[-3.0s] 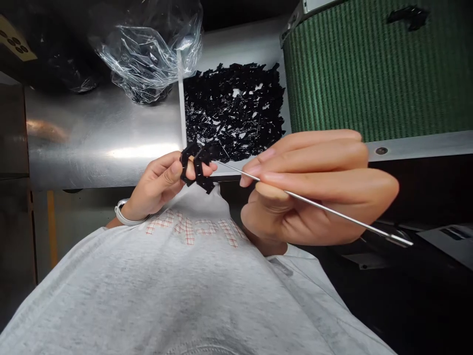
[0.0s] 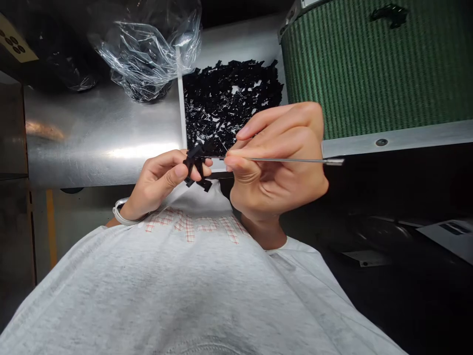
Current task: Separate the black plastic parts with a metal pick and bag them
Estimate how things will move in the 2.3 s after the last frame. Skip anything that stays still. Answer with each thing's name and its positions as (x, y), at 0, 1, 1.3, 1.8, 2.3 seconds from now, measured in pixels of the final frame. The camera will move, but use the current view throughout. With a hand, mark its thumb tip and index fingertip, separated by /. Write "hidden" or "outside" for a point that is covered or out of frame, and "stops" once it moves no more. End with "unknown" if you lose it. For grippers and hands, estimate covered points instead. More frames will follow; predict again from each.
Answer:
thin metal pick: (275, 160) (272, 163) (270, 165) (272, 173) (357, 123)
left hand: (185, 163)/(197, 180) (179, 160)/(196, 180) (178, 161)/(198, 180) (183, 162)/(198, 184) (174, 159)/(191, 180)
right hand: (232, 160)/(222, 156) (234, 158)/(210, 154) (226, 160)/(220, 157) (219, 164)/(221, 170) (320, 107)/(275, 141)

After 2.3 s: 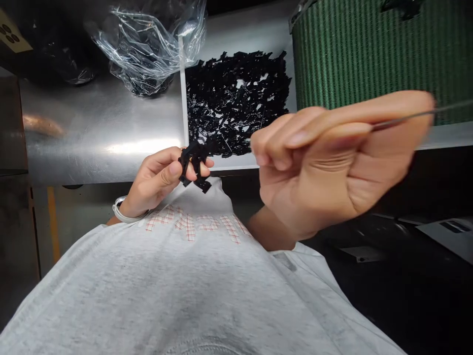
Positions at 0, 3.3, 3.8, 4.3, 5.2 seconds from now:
thin metal pick: hidden hidden (295, 180) (281, 158) (279, 150)
bunch of black plastic parts: (194, 164) (201, 175) (200, 174) (200, 168) (197, 165)
left hand: (176, 159)/(192, 180) (184, 173)/(195, 203) (186, 175)/(199, 199) (184, 165)/(195, 189) (184, 157)/(192, 184)

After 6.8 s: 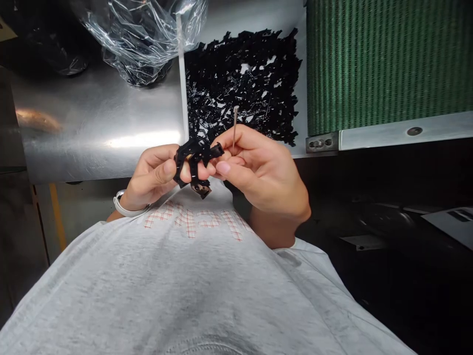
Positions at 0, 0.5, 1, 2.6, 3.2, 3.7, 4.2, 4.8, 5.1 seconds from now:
thin metal pick: (234, 133) (255, 118) (231, 123) (232, 127) (221, 112) (214, 103) (211, 119) (208, 136) (207, 144)
bunch of black plastic parts: (197, 161) (196, 160) (200, 166) (198, 162) (206, 148) (192, 141) (153, 115) (158, 125) (164, 135)
left hand: (174, 159)/(172, 183) (183, 149)/(175, 176) (189, 152)/(193, 180) (188, 151)/(191, 175) (193, 142)/(203, 160) (177, 135)/(191, 144) (139, 102)/(138, 125) (143, 110)/(141, 137) (151, 119)/(149, 146)
right hand: (207, 158)/(212, 161) (221, 150)/(219, 142) (196, 147)/(210, 158) (200, 159)/(209, 156) (208, 142)/(211, 144) (192, 129)/(199, 126) (213, 119)/(202, 123) (202, 147)/(191, 141) (190, 154)/(178, 153)

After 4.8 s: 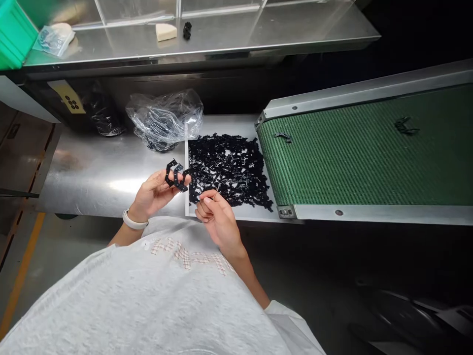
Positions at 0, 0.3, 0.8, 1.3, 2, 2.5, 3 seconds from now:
bunch of black plastic parts: (177, 176) (182, 182) (180, 159) hidden hidden hidden hidden
left hand: (170, 166)/(165, 180) (176, 172)/(170, 187) (180, 147)/(180, 162) (178, 129)/(173, 124) (170, 172)/(169, 167) (172, 184)/(172, 181) (192, 209)/(194, 207)
right hand: (202, 196)/(194, 190) (194, 198)/(184, 197) (188, 194)/(180, 191) (201, 197)/(201, 193) (198, 188)/(204, 186) (211, 181)/(214, 179) (215, 185)/(220, 182)

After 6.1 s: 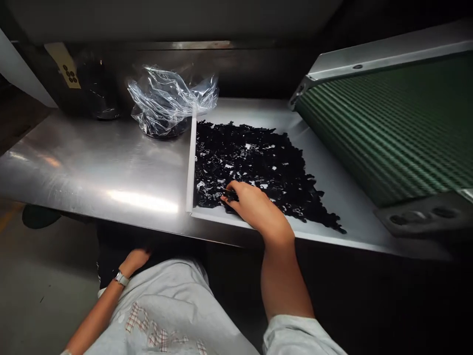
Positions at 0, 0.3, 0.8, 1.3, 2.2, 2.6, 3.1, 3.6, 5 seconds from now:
black plastic bracket: hidden hidden hidden hidden hidden (228, 173) (208, 169) (194, 163) (161, 164)
left hand: (157, 253)/(156, 245) (158, 261)/(157, 253) (154, 266)/(159, 262) (164, 264)/(172, 258) (166, 179)/(165, 182) (172, 181)/(169, 182) (204, 167)/(206, 168) (198, 164)/(196, 169) (161, 158)/(164, 171)
right hand: (220, 194)/(226, 191) (238, 184)/(246, 178) (215, 190)/(222, 185) (215, 204)/(219, 196) (221, 186)/(226, 183) (216, 174)/(221, 183) (201, 176)/(203, 179) (209, 183)/(216, 180) (232, 187)/(248, 190)

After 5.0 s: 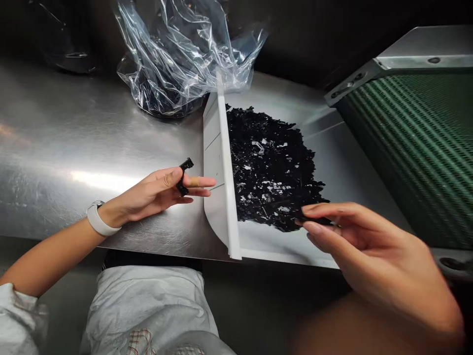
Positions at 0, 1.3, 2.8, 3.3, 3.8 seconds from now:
thin metal pick: hidden (270, 244) hidden (278, 292) (292, 306)
black plastic bracket: (184, 177) (154, 215) (187, 260) (187, 264) (197, 272)
black plastic bracket: (312, 221) (169, 217) (201, 262) (199, 265) (209, 275)
left hand: (185, 168)/(187, 188) (154, 200)/(160, 223) (187, 251)/(194, 271) (180, 258)/(195, 281) (190, 271)/(208, 290)
right hand: (284, 215)/(293, 213) (230, 229)/(217, 219) unknown

